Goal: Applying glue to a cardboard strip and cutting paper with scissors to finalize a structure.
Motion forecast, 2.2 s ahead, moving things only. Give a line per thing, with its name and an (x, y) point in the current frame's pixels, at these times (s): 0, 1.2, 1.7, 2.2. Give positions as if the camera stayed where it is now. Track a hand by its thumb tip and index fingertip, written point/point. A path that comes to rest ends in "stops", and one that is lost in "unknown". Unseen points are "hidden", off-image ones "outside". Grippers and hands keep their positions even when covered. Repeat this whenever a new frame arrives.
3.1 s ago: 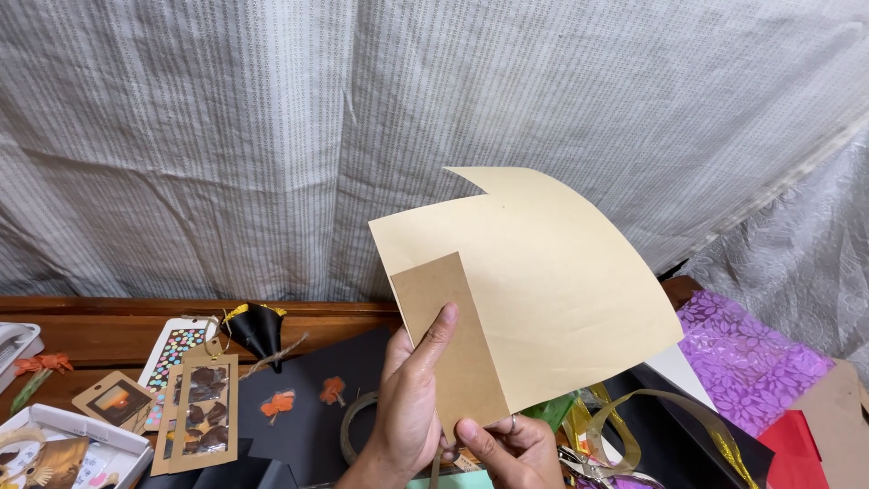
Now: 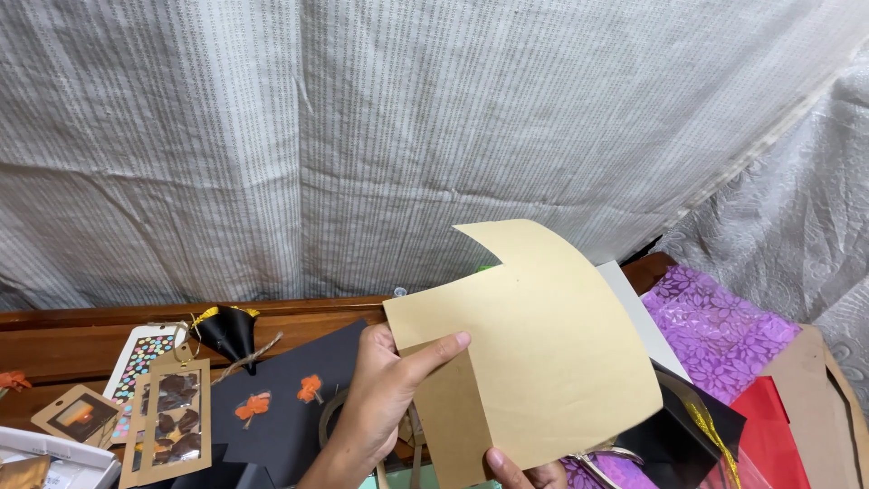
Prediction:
cream paper sheet with brown cardboard strip: (527, 350) (606, 344) (605, 348) (551, 333)
left hand: (464, 336)/(468, 324) (546, 479)/(560, 471) (550, 461)/(563, 457) (469, 341)/(473, 339)

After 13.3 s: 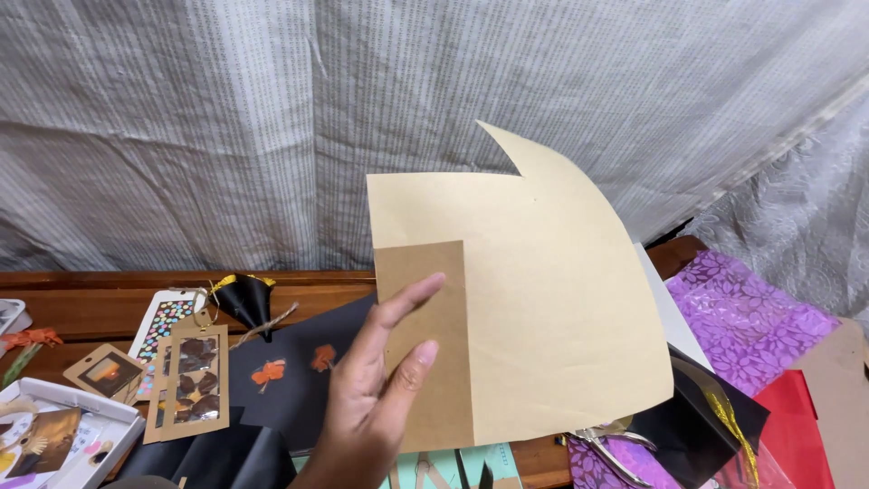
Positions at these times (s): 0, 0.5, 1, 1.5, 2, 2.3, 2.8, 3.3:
cream paper sheet with brown cardboard strip: (519, 310) (445, 266) (514, 281) (485, 299) (452, 307) (469, 302) (476, 299) (472, 304)
left hand: (429, 346)/(435, 280) (383, 328)/(374, 271) (435, 372)/(355, 286) (395, 317)/(418, 323) (374, 308)/(385, 307) (383, 317)/(386, 325) (390, 316)/(394, 307) (390, 318)/(398, 316)

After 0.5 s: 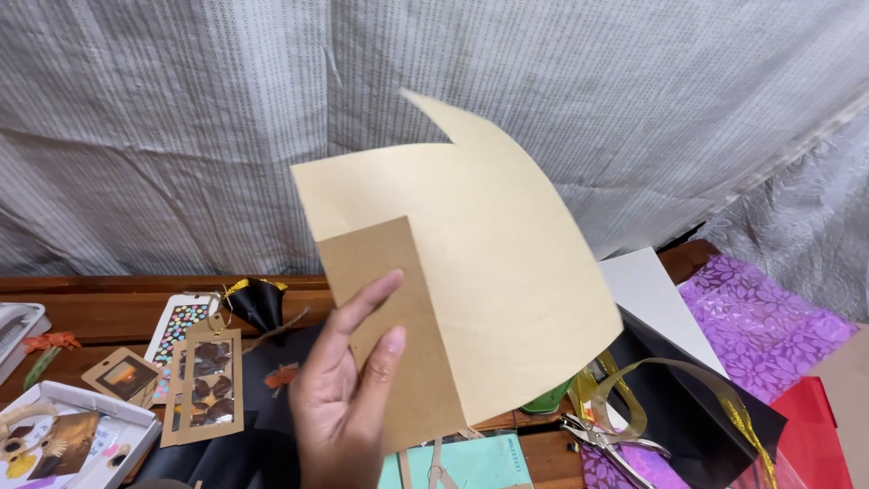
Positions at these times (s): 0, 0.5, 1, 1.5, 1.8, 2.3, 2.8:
cream paper sheet with brown cardboard strip: (459, 272) (527, 286) (496, 304) (464, 312) (480, 307) (488, 303) (483, 309)
left hand: (398, 334)/(389, 276) (449, 377)/(370, 292) (409, 322)/(431, 328) (387, 313)/(398, 312) (397, 322)/(399, 330) (404, 321)/(407, 311) (404, 323)/(411, 321)

